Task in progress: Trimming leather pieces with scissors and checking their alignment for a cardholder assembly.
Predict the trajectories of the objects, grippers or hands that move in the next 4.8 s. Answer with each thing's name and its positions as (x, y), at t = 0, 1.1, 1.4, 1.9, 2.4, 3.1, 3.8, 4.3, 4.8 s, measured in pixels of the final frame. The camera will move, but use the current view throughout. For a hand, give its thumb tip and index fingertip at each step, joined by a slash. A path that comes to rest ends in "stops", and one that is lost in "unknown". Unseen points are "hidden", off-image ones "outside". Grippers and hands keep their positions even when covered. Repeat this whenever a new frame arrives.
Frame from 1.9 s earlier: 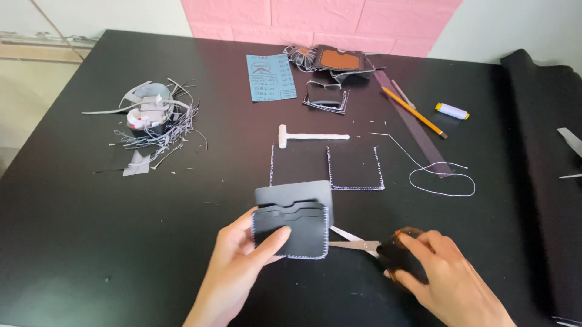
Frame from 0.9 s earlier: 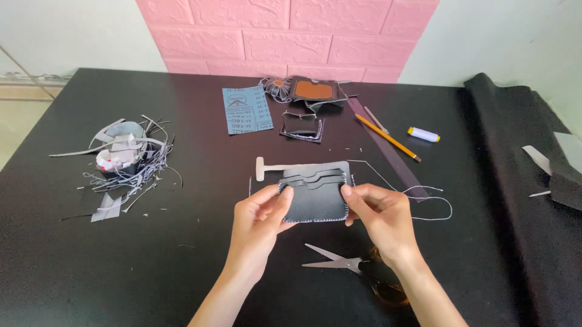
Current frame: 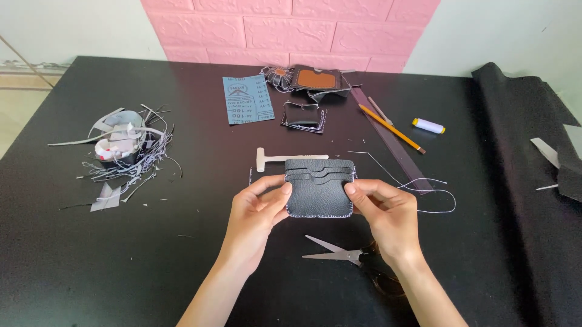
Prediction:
scissors with amber handles: (356, 257) (356, 257) (356, 257) (356, 257) (356, 257) (356, 257) (356, 257) (366, 258) (386, 259)
black leather cardholder pieces with white stitching: (319, 190) (320, 191) (319, 191) (319, 192) (320, 192) (309, 191) (292, 188) (291, 193) (285, 191)
left hand: (288, 188)/(291, 180) (287, 191)/(287, 178) (287, 191)/(286, 178) (287, 189)/(287, 178) (289, 190)/(290, 184) (306, 201)/(308, 197) (290, 191)/(291, 194) (285, 195)/(268, 212) (279, 192)/(268, 208)
right hand: (350, 190)/(347, 186) (353, 192)/(350, 183) (353, 192)/(350, 185) (353, 192)/(350, 185) (352, 191)/(350, 185) (339, 196)/(339, 189) (316, 223)/(315, 215) (386, 284)/(388, 252) (406, 281)/(401, 268)

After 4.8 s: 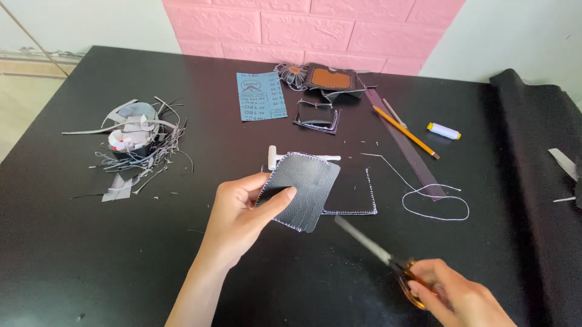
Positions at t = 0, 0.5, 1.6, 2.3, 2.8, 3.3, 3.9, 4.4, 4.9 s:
scissors with amber handles: (395, 264) (358, 263) (358, 263) (358, 264) (359, 264) (358, 257) stops
black leather cardholder pieces with white stitching: (299, 192) (321, 210) (322, 212) (322, 214) (322, 214) (318, 209) (317, 206) stops
left hand: (293, 192)/(282, 208) (313, 210)/(306, 224) (314, 213)/(312, 224) (315, 214)/(308, 228) (315, 214)/(295, 233) (315, 208)/(273, 227) (314, 205)/(272, 226) (318, 207)/(283, 226) (319, 206)/(317, 212)
right hand: (415, 288)/(410, 274) (357, 274)/(339, 274) (355, 300)/(343, 273) (354, 302)/(345, 273) (356, 302)/(347, 278) (348, 296)/(354, 280) (351, 280)/(345, 280) (352, 278)/(343, 281) (353, 272)/(344, 280)

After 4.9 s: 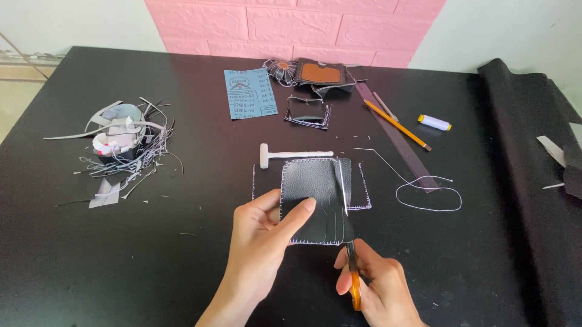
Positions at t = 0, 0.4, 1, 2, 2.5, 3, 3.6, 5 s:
scissors with amber handles: (351, 250) (354, 255) (360, 255) (363, 269) (327, 296) (280, 284) (266, 299) (335, 238)
black leather cardholder pieces with white stitching: (315, 202) (320, 208) (317, 210) (328, 216) (280, 254) (232, 275) (214, 291) (244, 246)
left hand: (312, 203)/(311, 209) (317, 209)/(322, 196) (317, 211)/(322, 202) (327, 217)/(336, 203) (277, 256)/(271, 278) (225, 277)/(241, 270) (207, 296)/(226, 283) (236, 249)/(242, 226)
right hand: (350, 267)/(340, 275) (348, 269)/(339, 269) (354, 276)/(348, 274) (356, 275)/(348, 276) (309, 287)/(313, 303) (269, 297)/(287, 309) (263, 309)/outside (329, 266)/(347, 270)

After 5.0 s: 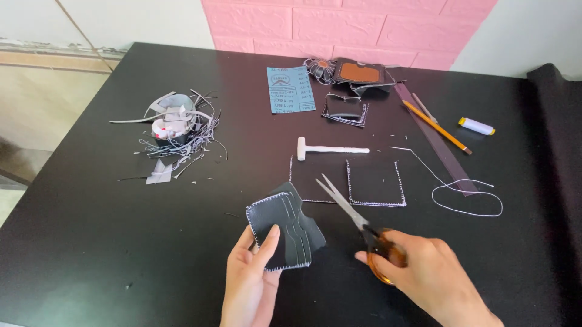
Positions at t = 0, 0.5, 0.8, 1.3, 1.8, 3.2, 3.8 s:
black leather cardholder pieces with white stitching: (284, 229) (316, 212) (358, 182) (368, 183) (371, 187) stops
left hand: (277, 230)/(282, 211) (308, 215)/(309, 194) (343, 183)/(336, 184) (348, 179)/(343, 168) (347, 183)/(342, 173) (348, 182)/(349, 179) (346, 184)/(345, 177)
right hand: (361, 258)/(379, 264) (381, 254)/(387, 216) (382, 194)/(389, 186) (398, 181)/(391, 190) (398, 188)/(402, 183) (402, 184)/(400, 176) (400, 183)/(397, 178)

